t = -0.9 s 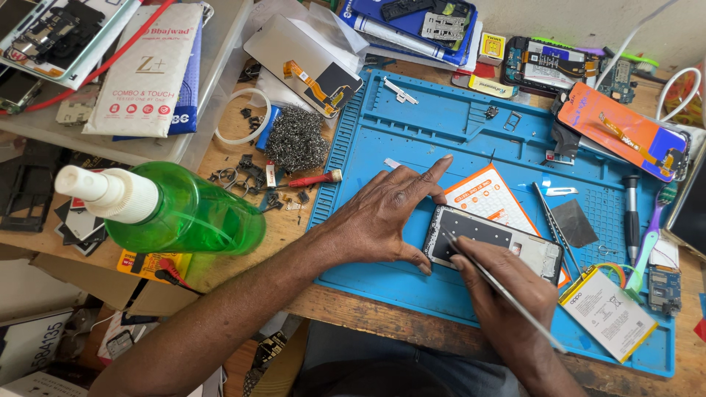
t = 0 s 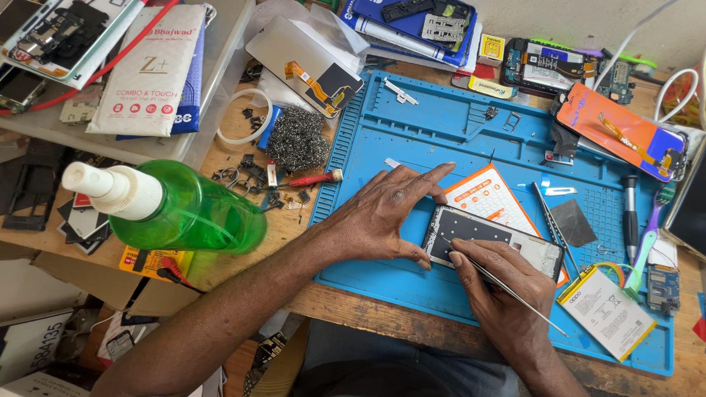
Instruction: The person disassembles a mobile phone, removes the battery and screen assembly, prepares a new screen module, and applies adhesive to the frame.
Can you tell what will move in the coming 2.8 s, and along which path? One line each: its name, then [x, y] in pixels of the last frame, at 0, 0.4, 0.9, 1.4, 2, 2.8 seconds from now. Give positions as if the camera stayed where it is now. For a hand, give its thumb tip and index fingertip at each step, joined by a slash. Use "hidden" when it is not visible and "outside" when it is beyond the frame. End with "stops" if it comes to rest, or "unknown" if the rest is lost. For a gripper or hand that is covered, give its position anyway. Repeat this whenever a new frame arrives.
thin metal pry tool: [509, 290] [527, 294] [510, 289] [510, 293] [519, 288] [515, 292]
left hand: [422, 279]/[447, 166] [423, 274]/[452, 181] [430, 233]/[428, 184] [415, 276]/[449, 182] [410, 268]/[441, 175] [413, 269]/[438, 190]
right hand: [456, 261]/[458, 246] [474, 264]/[472, 249] [458, 262]/[461, 243] [455, 262]/[456, 246] [461, 260]/[461, 246] [454, 258]/[456, 244]

